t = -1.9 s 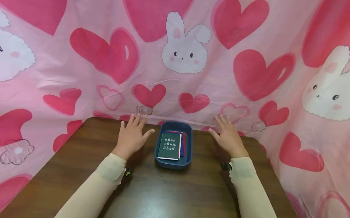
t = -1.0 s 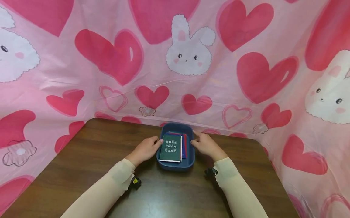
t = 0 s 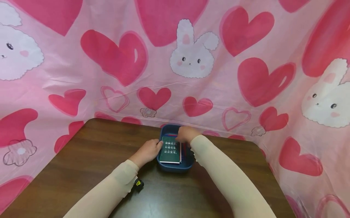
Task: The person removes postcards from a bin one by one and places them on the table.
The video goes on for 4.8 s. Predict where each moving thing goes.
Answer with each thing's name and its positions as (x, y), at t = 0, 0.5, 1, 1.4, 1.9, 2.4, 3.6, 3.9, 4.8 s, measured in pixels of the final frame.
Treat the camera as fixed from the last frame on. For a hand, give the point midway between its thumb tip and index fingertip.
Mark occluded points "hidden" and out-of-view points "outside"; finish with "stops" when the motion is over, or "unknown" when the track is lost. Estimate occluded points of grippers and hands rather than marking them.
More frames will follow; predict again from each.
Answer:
dark green postcard with white text: (170, 149) (170, 149) (170, 149) (171, 150) (172, 148) (174, 147) (204, 134) (209, 138) (204, 149)
right hand: (179, 142) (173, 145) (173, 142) (176, 147) (177, 142) (178, 138) (209, 131) (215, 137) (210, 150)

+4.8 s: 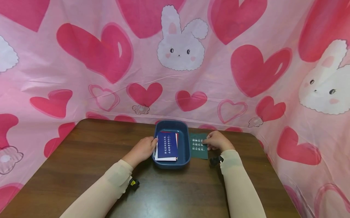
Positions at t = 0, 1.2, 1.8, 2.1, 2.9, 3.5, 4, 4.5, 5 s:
dark blue postcard with white text: (167, 145) (167, 145) (167, 145) (167, 145) (168, 145) (171, 140) (182, 132) (199, 130) (203, 139)
right hand: (206, 145) (200, 134) (170, 128) (170, 134) (171, 139) (171, 129) (185, 123) (203, 123) (207, 133)

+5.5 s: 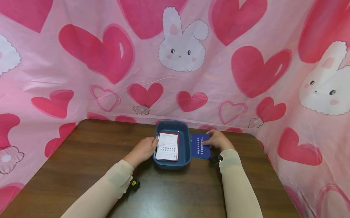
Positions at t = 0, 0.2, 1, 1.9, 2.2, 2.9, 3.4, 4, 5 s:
dark blue postcard with white text: (201, 146) (199, 146) (193, 144) stops
white postcard with dark text: (167, 147) (167, 147) (167, 147) (167, 147) (167, 147) (167, 146) (169, 143) (182, 133) (203, 143)
right hand: (205, 140) (204, 140) (201, 131) (171, 130) (170, 136) (170, 139) (171, 134) (187, 122) (206, 135)

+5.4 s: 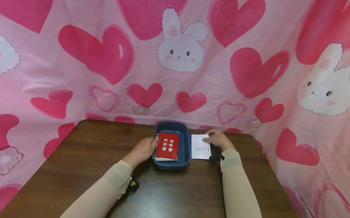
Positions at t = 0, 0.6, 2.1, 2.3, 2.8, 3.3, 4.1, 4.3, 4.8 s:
red postcard with large white characters: (167, 146) (167, 146) (167, 146) (167, 146) (163, 147) (166, 145) (188, 136) (198, 134) (206, 139)
right hand: (205, 139) (205, 139) (172, 133) (170, 138) (169, 141) (170, 136) (190, 125) (200, 123) (210, 131)

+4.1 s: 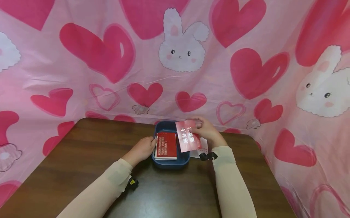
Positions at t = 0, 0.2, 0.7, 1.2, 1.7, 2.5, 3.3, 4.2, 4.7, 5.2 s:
red postcard with large white characters: (189, 135) (198, 134) (206, 139) (202, 145) (200, 145) (200, 145) stops
right hand: (190, 125) (200, 123) (209, 131) (206, 139) (204, 139) (204, 139) (193, 128) (168, 131) (168, 137) (169, 138)

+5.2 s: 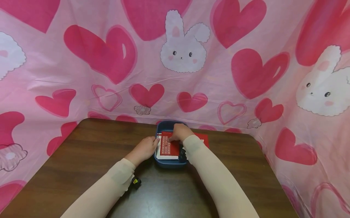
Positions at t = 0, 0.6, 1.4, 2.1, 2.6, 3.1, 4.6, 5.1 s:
red postcard with three lines of small text: (170, 144) (178, 136) (203, 131) (202, 143) stops
right hand: (171, 138) (178, 125) (208, 122) (207, 136) (207, 138) (207, 139) (210, 136) (208, 133)

